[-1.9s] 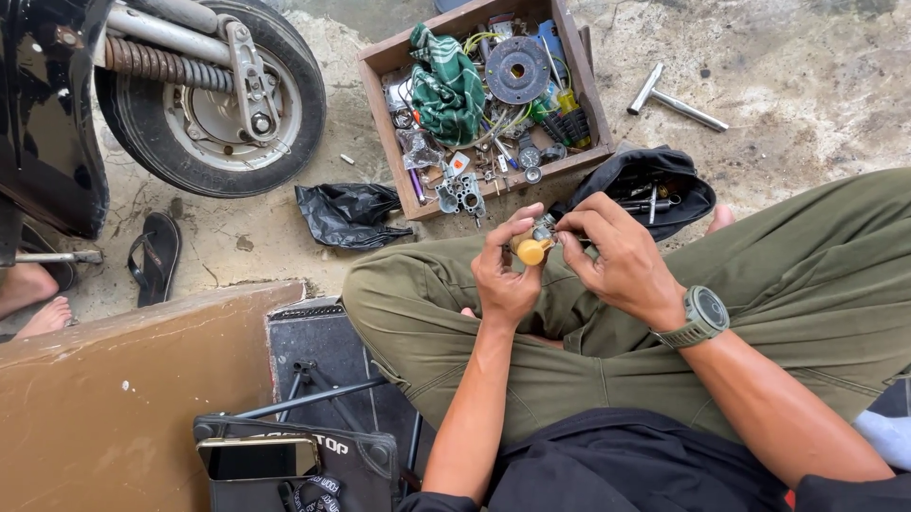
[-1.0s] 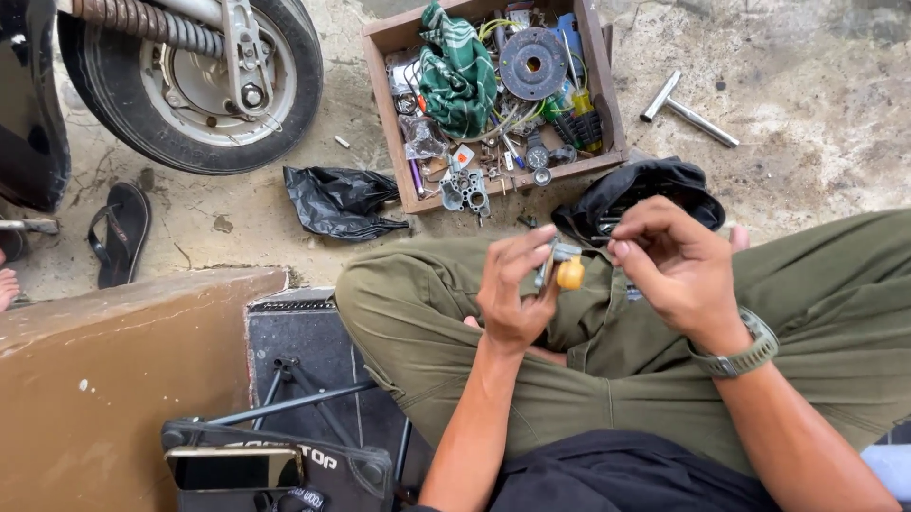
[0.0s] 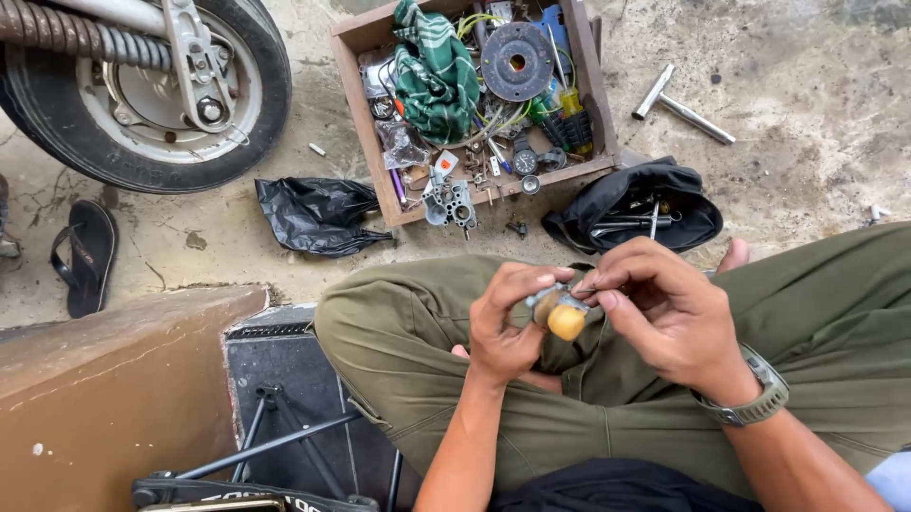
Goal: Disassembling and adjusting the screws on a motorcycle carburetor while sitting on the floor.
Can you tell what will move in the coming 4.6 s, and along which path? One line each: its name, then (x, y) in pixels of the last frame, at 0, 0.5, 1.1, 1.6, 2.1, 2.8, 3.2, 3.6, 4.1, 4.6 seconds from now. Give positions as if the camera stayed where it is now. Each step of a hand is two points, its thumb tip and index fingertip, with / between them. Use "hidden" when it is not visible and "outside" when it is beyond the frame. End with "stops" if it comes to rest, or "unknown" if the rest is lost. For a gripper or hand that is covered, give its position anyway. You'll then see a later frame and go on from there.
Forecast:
metal carburetor cover with yellow float: (559, 311) (542, 284) (546, 285) (546, 280) (555, 279) (568, 268) stops
left hand: (565, 306)/(549, 280) (554, 315)/(540, 240) (518, 301)/(536, 263) (510, 288)/(542, 266) (530, 303)/(553, 253) (579, 291)/(558, 248) (579, 289)/(559, 248) (576, 287)/(557, 246) (565, 284)/(548, 241) (567, 284)/(553, 242)
right hand: (602, 303)/(604, 288) (599, 315)/(594, 302) (589, 315)/(576, 296) (581, 314)/(573, 301) (584, 303)/(581, 306) (596, 287)/(590, 288) (594, 288)/(591, 289) (594, 288)/(585, 287) (586, 287)/(587, 285) (582, 290)/(583, 286)

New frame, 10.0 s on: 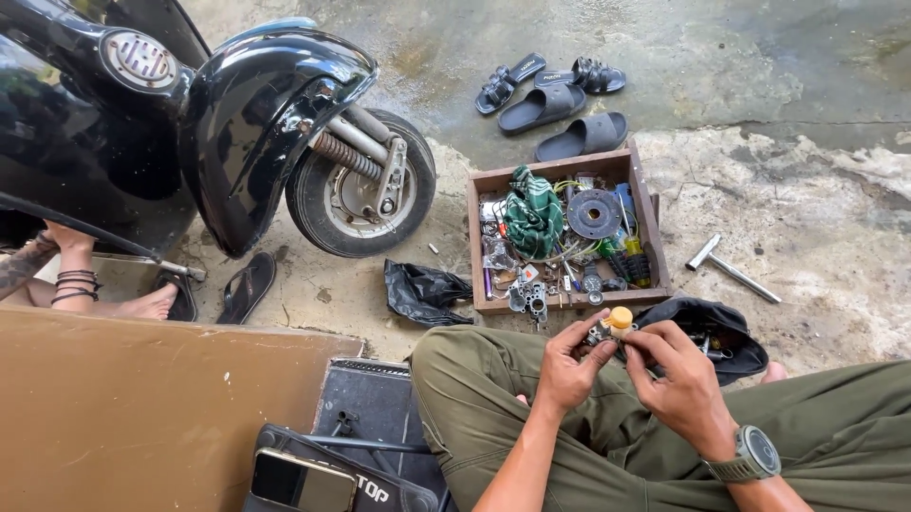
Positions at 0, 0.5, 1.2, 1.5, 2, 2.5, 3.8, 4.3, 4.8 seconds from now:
right hand: (633, 354)/(625, 335) (630, 350)/(631, 338) (628, 348)/(627, 337) (629, 345)/(642, 354) (627, 350)/(629, 339) (624, 346)/(627, 340) (628, 348)/(625, 328) stops

